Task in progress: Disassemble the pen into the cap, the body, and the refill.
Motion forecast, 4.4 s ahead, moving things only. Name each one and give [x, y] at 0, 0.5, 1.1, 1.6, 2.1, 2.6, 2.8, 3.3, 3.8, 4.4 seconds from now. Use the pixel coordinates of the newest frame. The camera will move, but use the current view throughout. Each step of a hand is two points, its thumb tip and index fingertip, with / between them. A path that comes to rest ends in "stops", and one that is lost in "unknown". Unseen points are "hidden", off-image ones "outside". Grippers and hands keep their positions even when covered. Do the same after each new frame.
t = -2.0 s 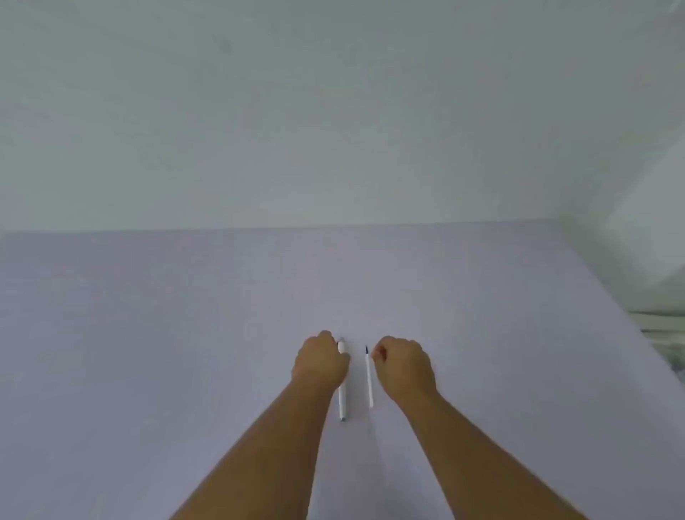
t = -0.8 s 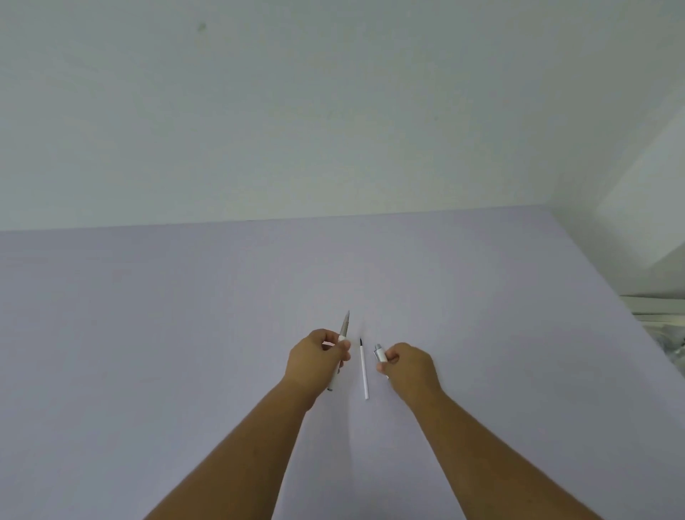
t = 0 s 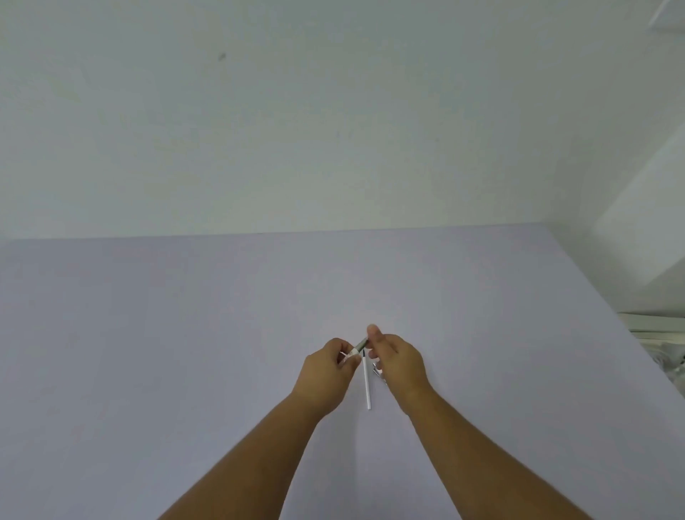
white pen body: [346, 359] [352, 353] [345, 353] [339, 353] [343, 352] [342, 349] [340, 349] [341, 350] [334, 357] [326, 366]
silver pen tip section: [364, 342] [373, 333] [366, 342] [359, 343] [365, 342] [363, 339] [362, 340] [366, 339] [380, 325] [415, 361]
clear refill with dark ink: hidden hidden hidden hidden hidden hidden hidden hidden [360, 341] [347, 351]
left hand: [354, 349]/[354, 354] [361, 347]/[370, 363] [349, 345]/[354, 359] [343, 344]/[345, 360] [345, 343]/[348, 358] [344, 340]/[347, 354] [343, 341]/[346, 355] [343, 341]/[346, 355] [345, 344]/[351, 347] [335, 355]/[344, 358]
right hand: [369, 327]/[367, 354] [361, 329]/[357, 334] [358, 337]/[357, 338] [352, 328]/[354, 343] [360, 337]/[357, 332] [356, 329]/[357, 340] [357, 327]/[355, 334] [360, 339]/[354, 330] [373, 326]/[371, 314] [409, 366]/[406, 358]

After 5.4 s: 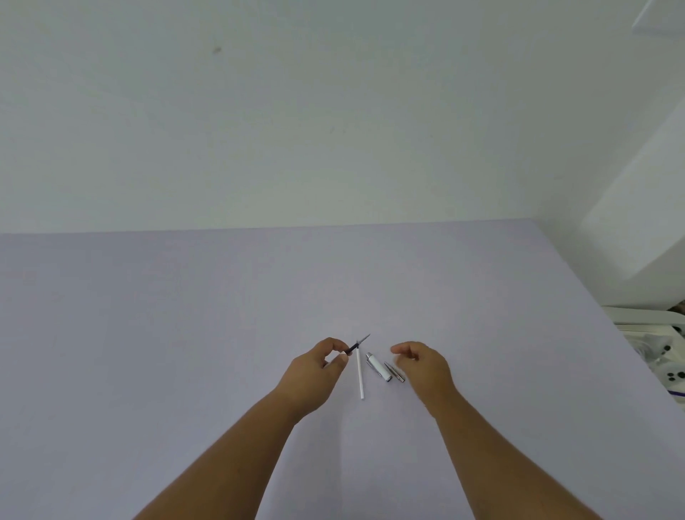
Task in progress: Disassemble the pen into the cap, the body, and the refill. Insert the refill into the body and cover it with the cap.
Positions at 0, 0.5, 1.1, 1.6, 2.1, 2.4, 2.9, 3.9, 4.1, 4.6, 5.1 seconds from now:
white refill: [360, 371] [360, 371] [360, 371] [360, 371] [357, 356] [346, 359] [363, 325] [355, 337] [354, 339] [357, 342] [361, 341]
silver pen tip section: [395, 373] [395, 373] [395, 373] [395, 373] [395, 373] [395, 373] [395, 373] [395, 372] [394, 372] [396, 315] [379, 319]
clear refill with dark ink: [355, 345] [389, 333] [407, 384] [407, 392] stops
left hand: [343, 349]/[349, 351] [346, 345]/[352, 348] [342, 350]/[347, 354] [340, 348]/[345, 355] [333, 349]/[335, 350] [329, 357]/[331, 353] [342, 353]/[345, 350] [350, 350]/[357, 338] [348, 353]/[355, 340] [349, 356]/[357, 344] [352, 353]/[360, 341]
right hand: [401, 358]/[390, 351] [398, 324]/[394, 326] [411, 364]/[408, 371] [413, 361]/[411, 365] [365, 368]/[359, 368] [355, 368]/[351, 361] [353, 338]/[350, 337] [402, 373]/[398, 370] [403, 371]/[404, 369] [393, 316]/[390, 316] [376, 320]/[375, 319]

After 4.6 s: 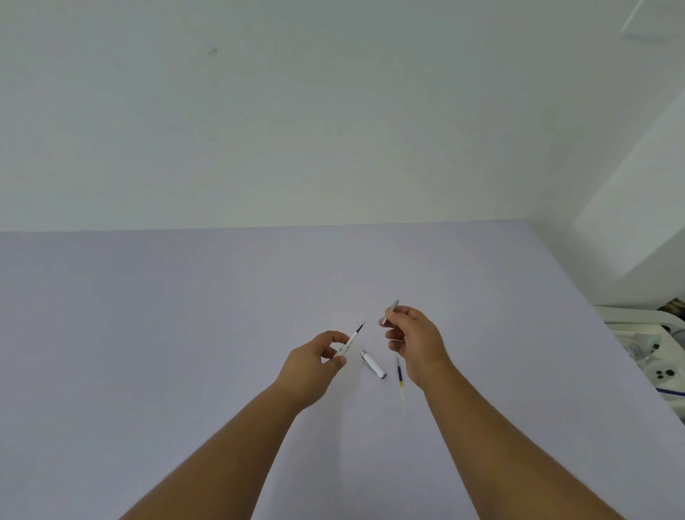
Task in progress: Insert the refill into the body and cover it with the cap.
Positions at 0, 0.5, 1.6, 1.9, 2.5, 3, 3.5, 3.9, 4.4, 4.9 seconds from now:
white pen body: [336, 356] [339, 355] [344, 348] [345, 349] [345, 353] stops
silver pen tip section: [390, 312] [373, 316] [365, 328] [367, 329] [367, 334] stops
left hand: [343, 352]/[352, 341] [346, 350]/[355, 338] [350, 347]/[347, 344] [352, 348]/[349, 344] [352, 353]/[349, 347] stops
right hand: [387, 313]/[384, 314] [370, 317]/[369, 317] [350, 317]/[365, 334] [351, 321]/[367, 339] [351, 324]/[367, 342] [358, 322]/[356, 330] [358, 319]/[362, 337] stops

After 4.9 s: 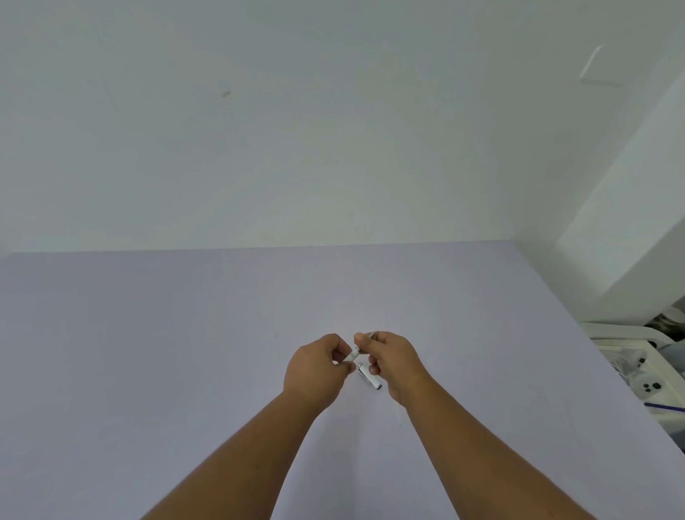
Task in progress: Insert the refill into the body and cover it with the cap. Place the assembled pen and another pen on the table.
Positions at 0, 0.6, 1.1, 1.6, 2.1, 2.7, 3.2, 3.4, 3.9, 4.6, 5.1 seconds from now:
white pen body: [347, 360] [329, 372] [334, 374] [339, 379] [341, 380] [338, 384] [335, 385] [334, 387] [334, 397] stops
white pen cap: [370, 377] [370, 377] [360, 354] [362, 316] [354, 330] [348, 336] [341, 343] [338, 346] [334, 359] stops
silver pen tip section: [365, 341] [334, 336] [337, 338] [350, 343] hidden hidden hidden hidden hidden hidden hidden
clear refill with dark ink: hidden [395, 393] [395, 393] [395, 393] [395, 393] [395, 393] [395, 393] [395, 394] [363, 390] stops
left hand: [352, 361]/[349, 356] [339, 358]/[340, 357] [338, 364]/[344, 359] [345, 368]/[354, 364] [347, 366]/[355, 364] [343, 370]/[353, 368] [340, 372]/[343, 367] [337, 375]/[335, 371] [336, 385]/[333, 380] stops
right hand: [355, 332]/[355, 343] [377, 353]/[370, 359] [358, 345]/[358, 352] [360, 312]/[360, 313] [352, 326]/[352, 329] [344, 332]/[345, 336] [397, 350]/[398, 364] [395, 382]/[396, 387] [364, 381]/[363, 378] [360, 381]/[359, 382] [357, 376]/[360, 382]

